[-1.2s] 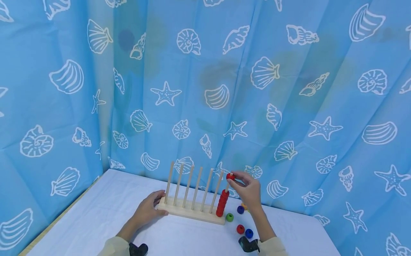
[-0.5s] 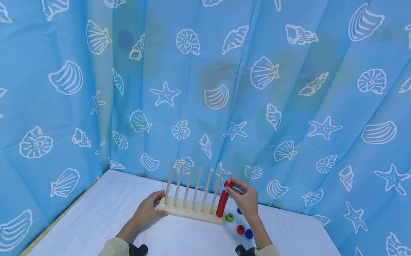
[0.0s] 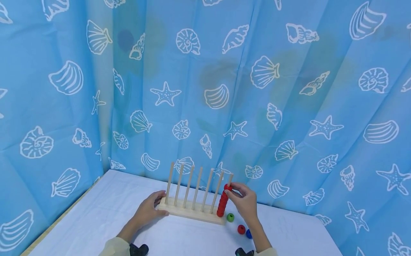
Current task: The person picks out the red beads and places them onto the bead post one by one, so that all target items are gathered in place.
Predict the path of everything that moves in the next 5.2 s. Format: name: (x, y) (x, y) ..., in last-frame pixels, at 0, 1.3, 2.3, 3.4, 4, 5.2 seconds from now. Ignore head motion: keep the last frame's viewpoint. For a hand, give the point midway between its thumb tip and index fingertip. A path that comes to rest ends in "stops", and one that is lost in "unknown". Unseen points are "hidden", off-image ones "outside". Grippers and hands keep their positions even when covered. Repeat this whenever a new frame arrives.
red wooden bead: (241, 229) (241, 229) (241, 229) (241, 229) (241, 229) (240, 209)
right hand: (231, 185) (230, 186) (240, 208) (240, 222) (241, 223) (241, 205)

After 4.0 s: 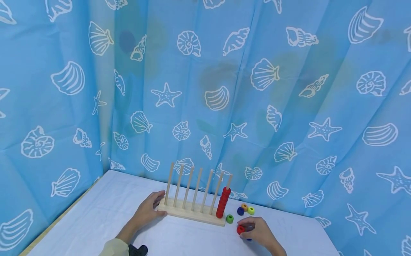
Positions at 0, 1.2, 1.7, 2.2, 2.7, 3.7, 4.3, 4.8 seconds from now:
red wooden bead: (241, 230) (240, 210) (243, 194) (241, 180) (236, 174) (231, 171) (231, 172) (231, 177)
right hand: (240, 224) (240, 206) (244, 191) (242, 178) (238, 172) (233, 170) (233, 169) (233, 175)

